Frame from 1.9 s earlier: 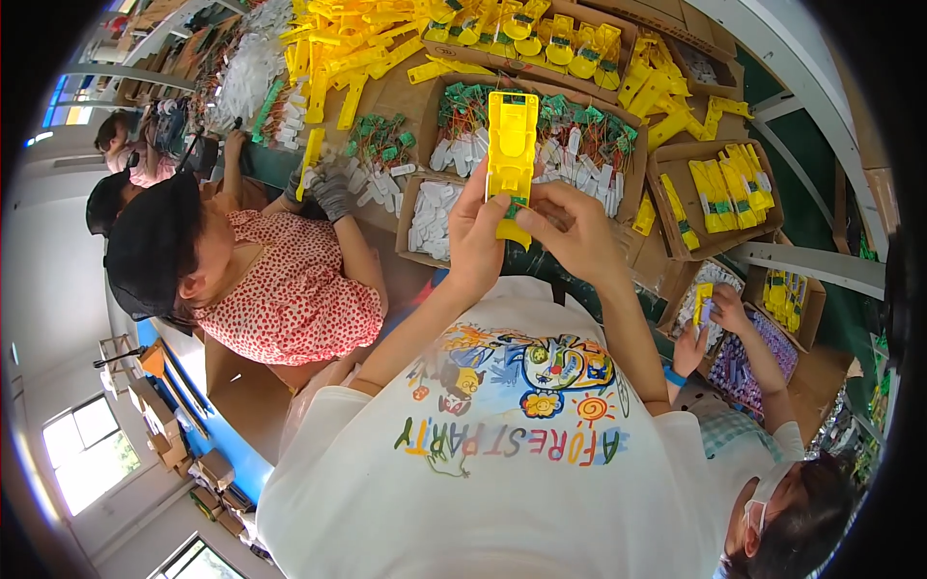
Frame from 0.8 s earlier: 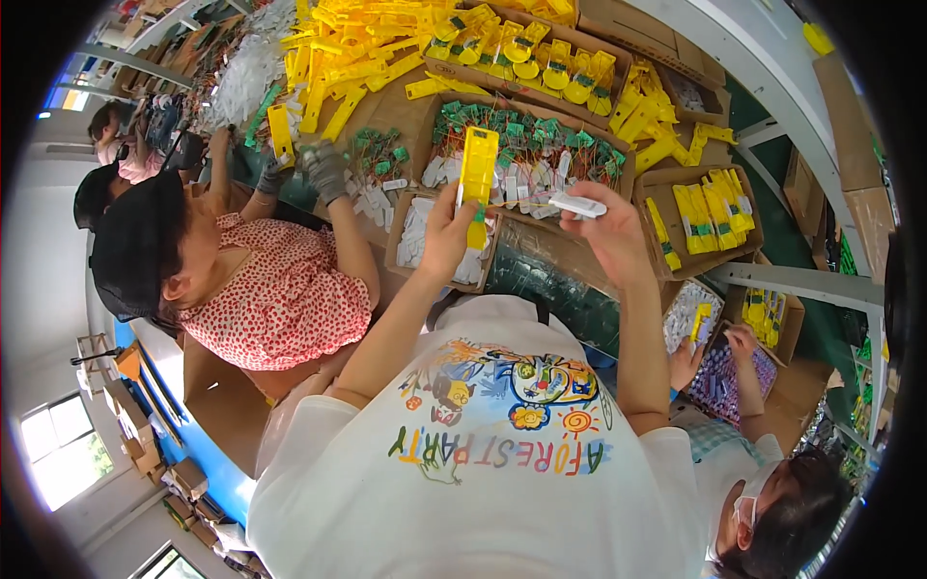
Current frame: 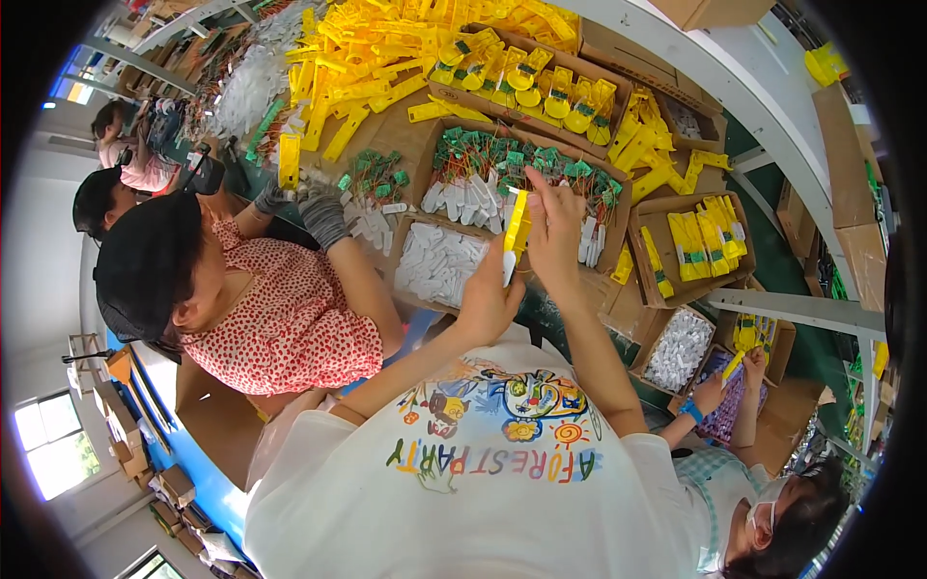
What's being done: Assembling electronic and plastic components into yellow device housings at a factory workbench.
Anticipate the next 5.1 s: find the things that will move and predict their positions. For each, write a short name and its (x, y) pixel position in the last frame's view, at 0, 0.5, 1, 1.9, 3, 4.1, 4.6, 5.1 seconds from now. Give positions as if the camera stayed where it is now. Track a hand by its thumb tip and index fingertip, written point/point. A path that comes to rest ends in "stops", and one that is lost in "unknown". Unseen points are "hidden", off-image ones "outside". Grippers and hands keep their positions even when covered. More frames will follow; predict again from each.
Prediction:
yellow plastic housing: (516, 234) (541, 229) (571, 81) (595, 110) stops
yellow plastic housing: (429, 111) (429, 111) (434, 113) (486, 298) (474, 242) (477, 213) (561, 149) (522, 148)
green circuit board with wired white piece: hidden hidden hidden hidden hidden (584, 162) (582, 196) (562, 217)
small white plastic piece: hidden hidden hidden hidden (474, 251) (472, 229) (550, 190) (515, 196)
left hand: (517, 274)/(507, 234) (530, 258)/(526, 233) (420, 118)/(417, 107) (489, 280)/(503, 296) (464, 235)/(488, 235) (503, 234)/(494, 218) (580, 198)/(567, 163) (555, 203)/(541, 166)
right hand: (534, 195)/(528, 176) (541, 145)/(521, 183) (551, 70)/(551, 77) (519, 245)/(509, 244) (510, 206)/(513, 211) (598, 167)/(591, 162) (598, 194)/(590, 186) (561, 230)/(554, 214)

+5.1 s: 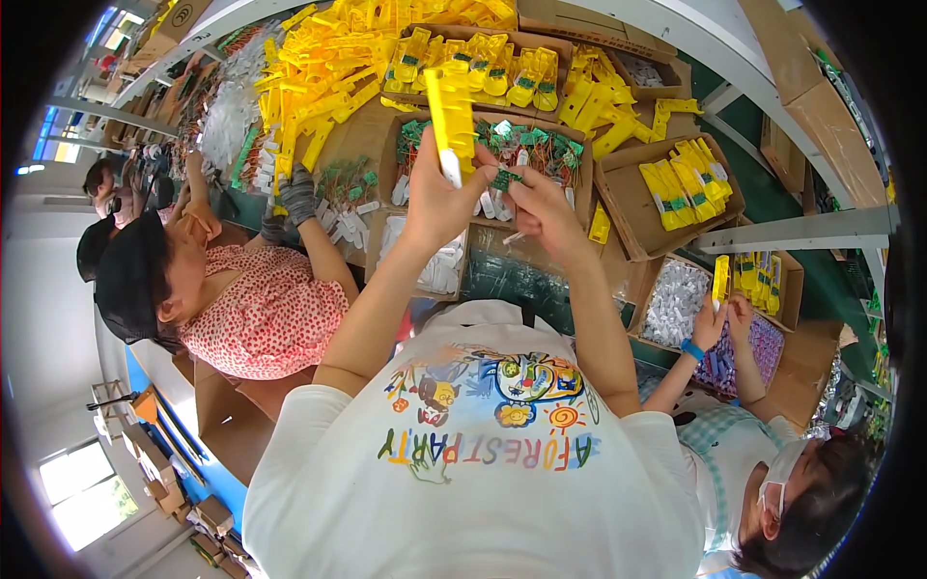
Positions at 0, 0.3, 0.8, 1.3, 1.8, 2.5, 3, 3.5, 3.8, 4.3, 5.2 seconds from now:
yellow plastic housing: (452, 123) (442, 143) (417, 153) (499, 166) (514, 170) (499, 172) (498, 179) (499, 178) (506, 184) (514, 183) (518, 194)
green circuit board with wired white piece: (504, 179) (514, 184) (501, 182) (500, 207) (500, 212) (490, 210) (491, 218) (498, 218) (496, 219) (505, 220) (511, 218)
small white plastic piece: (450, 168) (443, 177) (437, 194) (480, 191) hidden hidden (480, 201) hidden hidden hidden hidden
left hand: (492, 167)/(469, 134) (503, 181)/(477, 149) (490, 180)/(450, 156) (470, 175)/(510, 169) (483, 192)/(510, 176) (470, 187)/(492, 169) (472, 198)/(481, 176) (494, 203)/(508, 174) (499, 207)/(514, 185) (501, 210)/(517, 187) (494, 195)/(526, 193)
right hand: (508, 192)/(500, 179) (513, 190)/(521, 203) (512, 185)/(505, 201) (510, 209)/(526, 223) (503, 219)/(520, 234) (504, 210)/(508, 236) (502, 215)/(513, 234) (506, 224)/(505, 222) (503, 224)/(506, 221) (508, 227)/(514, 225) (519, 225)/(517, 226)

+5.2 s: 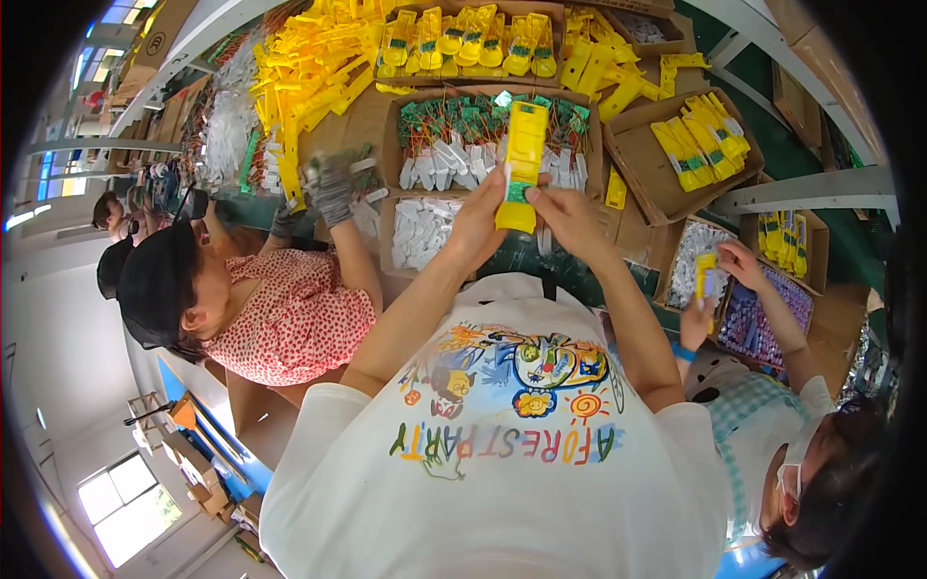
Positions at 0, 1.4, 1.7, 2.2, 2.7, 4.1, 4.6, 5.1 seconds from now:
yellow plastic housing: (523, 165) (497, 132) (547, 58) (542, 45) stops
yellow plastic housing: hidden (330, 78) (330, 78) (326, 88) (414, 237) (432, 185) (443, 121) (446, 137)
green circuit board with wired white piece: (519, 191) (495, 161) (544, 59) stops
green circuit board with wired white piece: hidden hidden hidden hidden hidden (540, 107) (504, 164) (507, 186)
small white plastic piece: hidden hidden hidden hidden (471, 209) (441, 204) (456, 163) (448, 183)
left hand: (496, 169)/(530, 163) (502, 163)/(501, 157) (377, 96)/(378, 94) (357, 80)/(359, 76) (423, 229)/(439, 219) (462, 198)/(467, 186) (499, 168)/(477, 143) (495, 185)/(470, 149)
right hand: (527, 197)/(526, 199) (516, 112)/(497, 122) (550, 23)/(563, 20) (475, 225)/(474, 222) (471, 204)/(473, 206) (537, 114)/(538, 110) (516, 158)/(515, 153) (516, 189)/(518, 183)

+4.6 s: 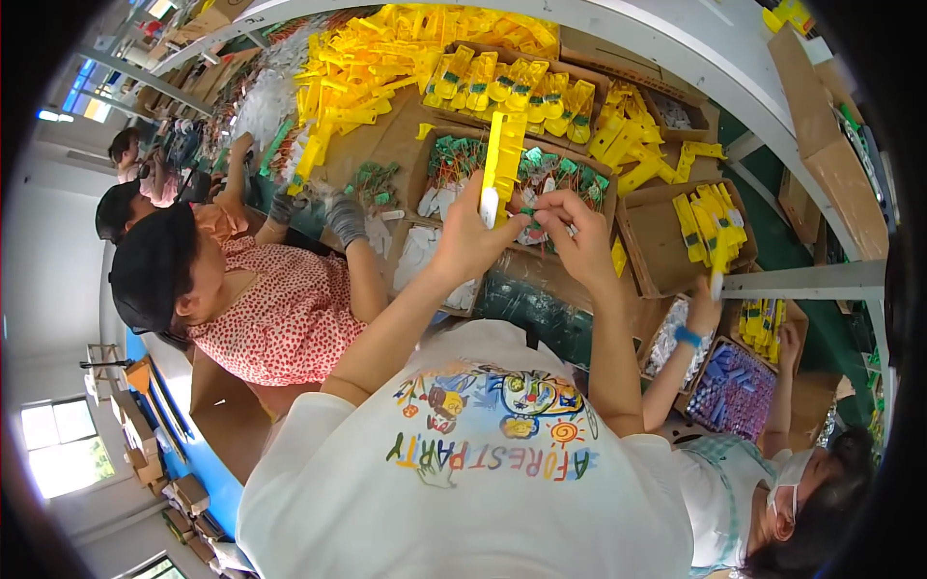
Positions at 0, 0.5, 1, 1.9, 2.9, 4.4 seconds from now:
yellow plastic housing: (501, 166) (502, 181) (486, 180) (528, 206) (536, 211) (544, 221)
green circuit board with wired white piece: (530, 217) (528, 238) (537, 227) (514, 244) (521, 248) (537, 245)
small white plastic piece: (488, 206) (479, 222) (476, 215) hidden hidden (527, 255)
left hand: (526, 219)/(511, 192) (519, 234)/(506, 197) (520, 222)/(505, 200) (499, 220)/(531, 198) (517, 244)/(532, 212) (535, 268)/(529, 225)
right hand: (542, 214)/(541, 209) (534, 242)/(537, 237) (548, 229)/(547, 243) (521, 250)/(533, 260) (526, 258)/(529, 250) (579, 184)/(568, 205)

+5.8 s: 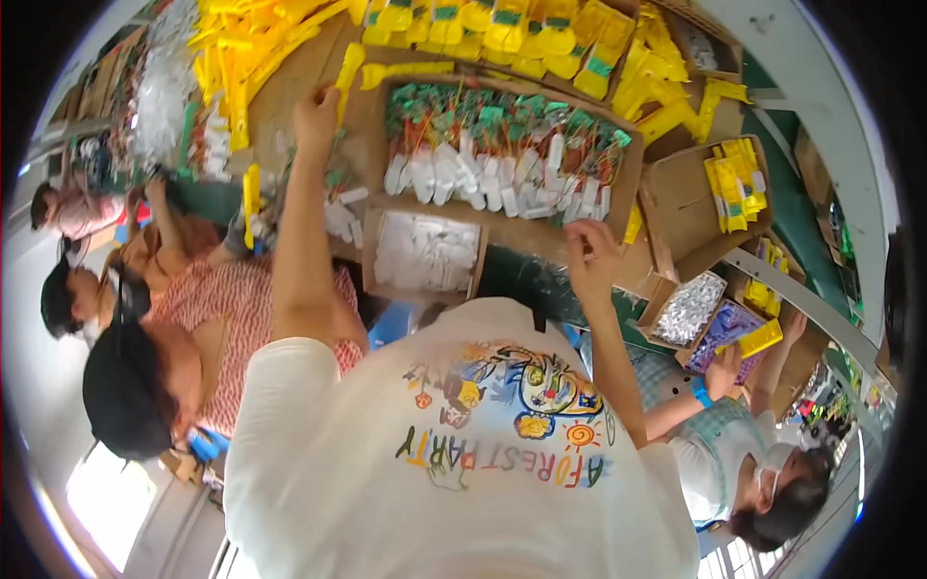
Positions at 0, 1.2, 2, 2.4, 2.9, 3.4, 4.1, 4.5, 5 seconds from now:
yellow plastic housing: (348, 80) (408, 344) (511, 371) (500, 353) (475, 344) (597, 315) (529, 288) (580, 280) (581, 395)
green circuit board with wired white piece: hidden hidden hidden hidden hidden (597, 173) (646, 124) (614, 162) (590, 254)
small white plastic piece: hidden hidden (507, 292) (491, 283) (467, 318) (550, 206) (503, 207) (544, 184) (533, 257)
left hand: (336, 92)/(331, 79) (402, 285)/(406, 281) (471, 266)/(510, 252) (481, 265)/(493, 246) (461, 299)/(486, 301) (578, 222)/(557, 194) (539, 213)/(514, 183) (582, 193)/(558, 162) (582, 254)/(563, 217)
right hand: (578, 229)/(574, 223) (470, 236)/(473, 233) (512, 302)/(511, 305) (494, 291)/(506, 298) (561, 117)/(576, 114) (612, 176)/(602, 163) (662, 130)/(645, 112) (639, 163)/(617, 148) (603, 252)/(602, 242)

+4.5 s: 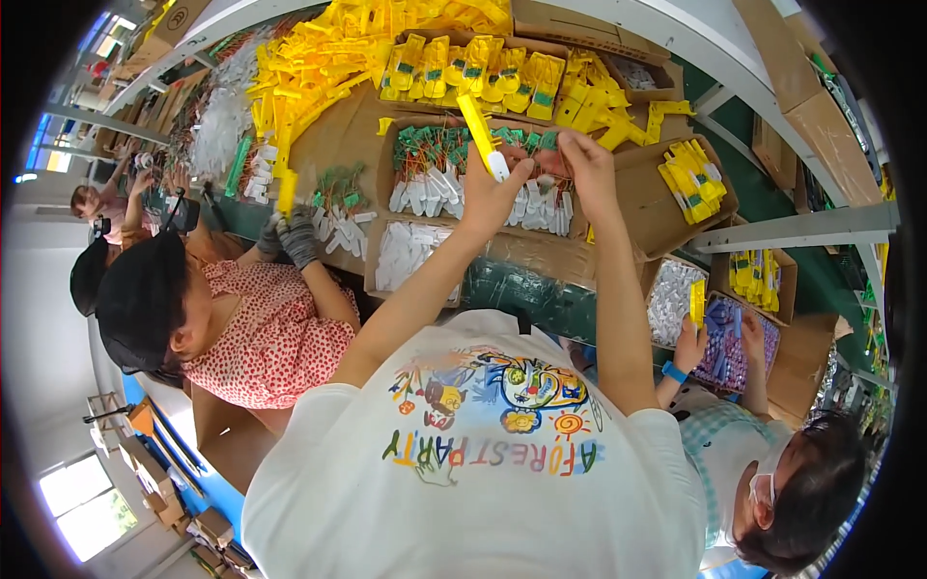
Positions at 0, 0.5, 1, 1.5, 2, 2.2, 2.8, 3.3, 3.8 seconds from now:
yellow plastic housing: (481, 138) (461, 154) (446, 151) (404, 148) (417, 151) (422, 157) (444, 157) (413, 158) (381, 164)
green circuit board with wired white piece: (547, 142) (529, 192) (514, 184) (473, 166) (464, 172) (464, 185) (471, 189) (452, 191) (428, 186)
small white plastic piece: (497, 165) (481, 194) (458, 177) (422, 172) (437, 181) (442, 193) (454, 187) (427, 186) (399, 186)
left hand: (526, 167)/(505, 148) (520, 190)/(498, 160) (504, 182)/(483, 157) (461, 167)/(438, 149) (448, 178)/(428, 164) (453, 184)/(433, 174) (466, 187)/(444, 172) (442, 189)/(429, 171) (421, 184)/(408, 167)
right hand: (564, 136)/(550, 133) (540, 190)/(539, 186) (563, 192)/(543, 188) (527, 223)/(521, 210) (545, 225)/(540, 204) (544, 216)/(538, 210) (557, 155)/(554, 151) (481, 227)/(481, 207) (480, 202)/(481, 197)

